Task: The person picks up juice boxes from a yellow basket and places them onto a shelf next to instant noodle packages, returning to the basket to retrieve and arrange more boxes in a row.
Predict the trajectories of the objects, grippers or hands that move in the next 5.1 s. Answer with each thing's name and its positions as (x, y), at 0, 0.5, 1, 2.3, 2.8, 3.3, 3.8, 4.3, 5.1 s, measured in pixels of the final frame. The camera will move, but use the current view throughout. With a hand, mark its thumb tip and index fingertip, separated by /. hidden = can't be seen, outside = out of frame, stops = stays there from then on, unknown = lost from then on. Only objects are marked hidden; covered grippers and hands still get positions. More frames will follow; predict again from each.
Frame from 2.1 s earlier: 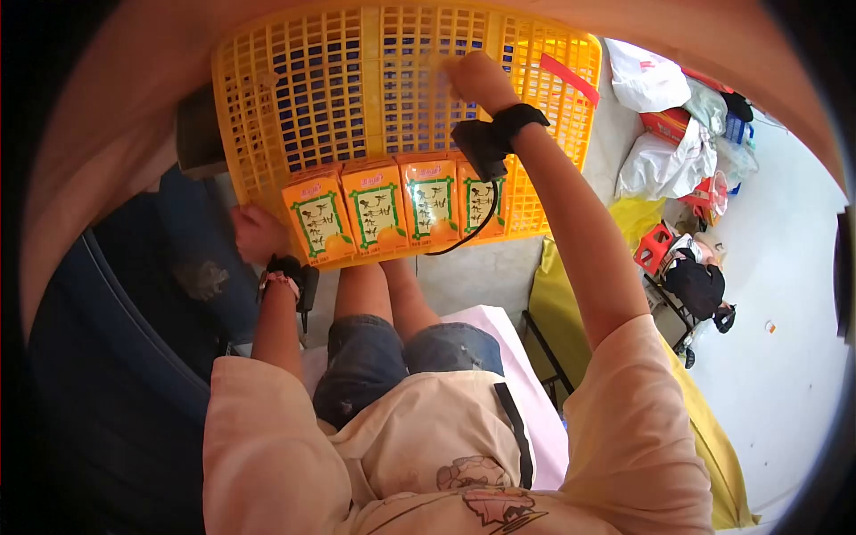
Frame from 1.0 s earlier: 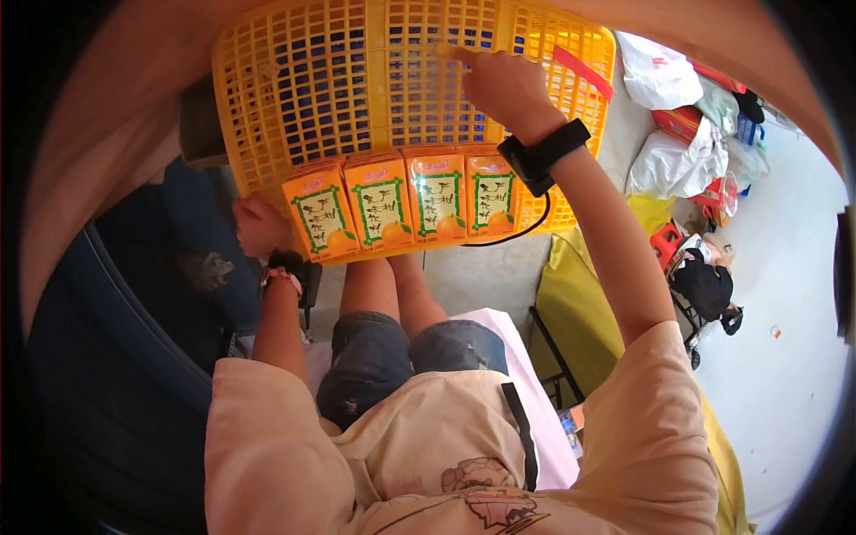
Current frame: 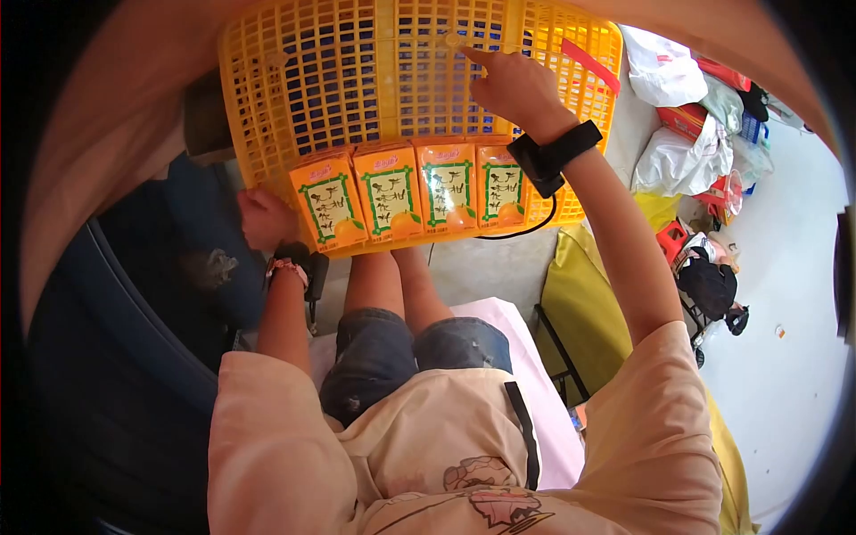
right hand: (484, 79)/(465, 48) (491, 44)/(476, 46) (460, 57)/(452, 72) (546, 85)/(525, 73) (553, 148)/(588, 148) stops

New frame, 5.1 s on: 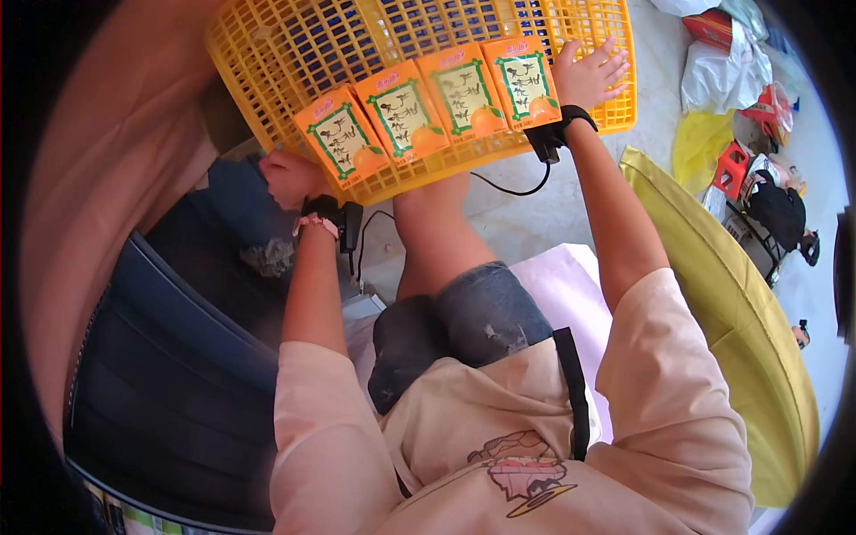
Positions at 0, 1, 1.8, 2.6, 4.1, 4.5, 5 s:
left hand: (268, 154)/(276, 155) (276, 158)/(265, 174) (258, 159)/(258, 173) (264, 165)/(273, 166) (267, 154)/(277, 153) (273, 187)/(287, 179) (375, 189)/(383, 198)
right hand: (574, 41)/(615, 40) (575, 46)/(620, 44) (574, 46)/(619, 41) (570, 44)/(614, 40) (503, 216)/(488, 219) (506, 212)/(492, 213) (515, 201)/(501, 204)

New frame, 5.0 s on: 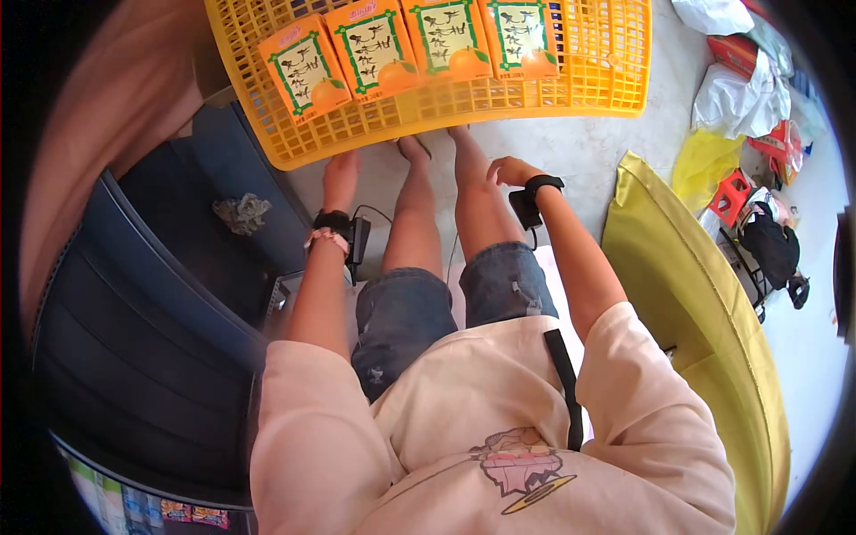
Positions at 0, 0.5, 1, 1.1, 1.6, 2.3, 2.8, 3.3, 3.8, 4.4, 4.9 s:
orange juice box: (520, 35) (520, 35) (520, 35) (516, 27) (542, 34) (541, 63) (341, 212) (229, 406) (231, 517) (238, 534) (237, 526)
left hand: (348, 144)/(357, 156) (433, 136)/(437, 141) (529, 43)/(527, 48) (543, 31)/(530, 29) (559, 27)/(544, 15) (568, 96)/(504, 39) (346, 299)/(276, 229) (263, 446)/(223, 418) (263, 534)/(238, 526) outside (247, 533)/(246, 534)
right hand: (500, 180)/(485, 181) (525, 155)/(510, 155) (551, 31)/(546, 25) (529, 25)/(536, 14) (558, 23)/(544, 15) (573, 89)/(556, 44) (377, 265)/(368, 160) (252, 432)/(202, 398) (254, 530)/(216, 531) outside (252, 532)/(229, 531)

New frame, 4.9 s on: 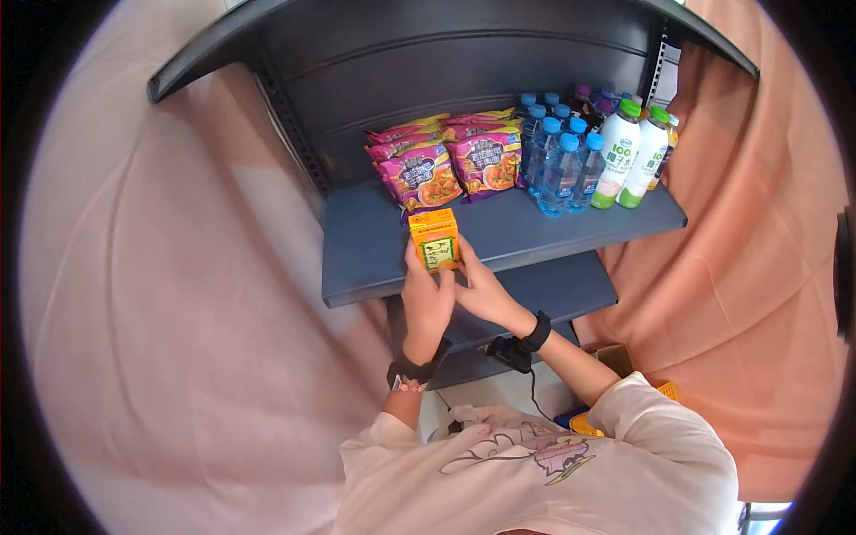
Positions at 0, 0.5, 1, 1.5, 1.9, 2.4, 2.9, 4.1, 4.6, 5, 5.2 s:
orange juice box: (435, 241) (511, 209) (510, 190) (384, 230) (369, 233) (366, 185) (361, 169) stops
left hand: (445, 264)/(412, 237) (516, 231)/(484, 203) (521, 215)/(486, 193) (404, 249)/(365, 235) (389, 275)/(367, 237) (371, 226)/(363, 193) (366, 206)/(353, 177) (358, 182)/(359, 167) (559, 239)/(552, 194) (647, 405)/(652, 394) (635, 452)/(634, 446)
right hand: (444, 278)/(451, 228) (509, 241)/(530, 202) (514, 230)/(527, 192) (411, 271)/(406, 223) (397, 290)/(385, 246) (370, 240)/(365, 203) (361, 214)/(361, 187) (382, 249)/(381, 234) (529, 299)/(525, 272) (619, 400)/(621, 391) (615, 439)/(613, 437)

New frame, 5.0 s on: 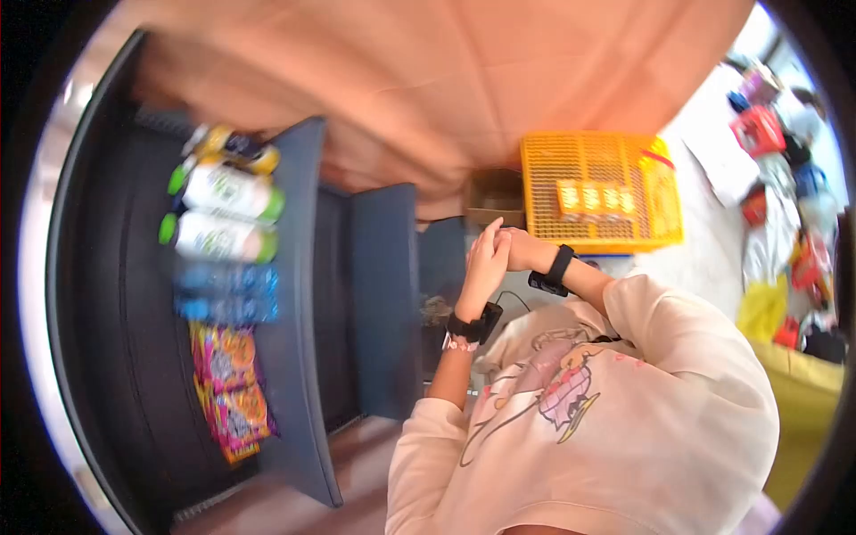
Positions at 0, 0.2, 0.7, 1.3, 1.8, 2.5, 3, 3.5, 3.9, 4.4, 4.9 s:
orange juice box: (610, 199) (610, 199) (610, 199) (610, 199) (621, 214) (590, 207) (455, 300) (302, 471) (289, 490) (278, 476) (245, 457)
left hand: (504, 236)/(495, 219) (571, 239)/(566, 232) (594, 266)/(591, 269) (587, 244)/(586, 247) (616, 220)/(617, 222) (592, 225)/(584, 207) (473, 316)/(441, 304) (329, 470)/(303, 475) (304, 489)/(289, 495) (288, 475)/(281, 477) (254, 454)/(246, 454)
right hand: (490, 263)/(483, 255) (549, 255)/(547, 253) (605, 258)/(600, 259) (607, 209)/(615, 209) (623, 223)/(624, 213) (601, 225)/(595, 198) (484, 307)/(455, 271) (331, 453)/(284, 449) (309, 480)/(273, 470) (300, 479)/(271, 454) (269, 470)/(246, 444)

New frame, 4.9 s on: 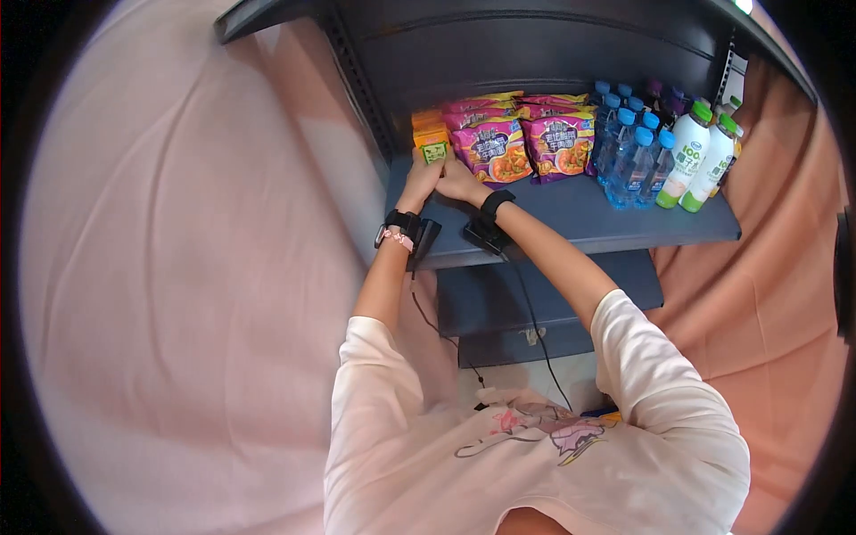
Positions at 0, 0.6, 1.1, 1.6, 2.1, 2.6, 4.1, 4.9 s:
orange juice box: (658, 463) (658, 463) (658, 463) (658, 463) (658, 463) (658, 463) (691, 393) (554, 254)
left hand: (439, 159)/(429, 146) (466, 179)/(450, 162) (624, 278)/(620, 238) (659, 424)/(665, 406) (640, 465)/(643, 454) (652, 474)/(648, 464) (677, 409)/(685, 386) (552, 297)/(531, 254)
right hand: (425, 178)/(445, 148) (452, 198)/(449, 171) (611, 272)/(617, 245) (659, 419)/(659, 413) (643, 462)/(642, 457) (649, 469)/(654, 471) (679, 421)/(704, 399) (574, 308)/(587, 257)

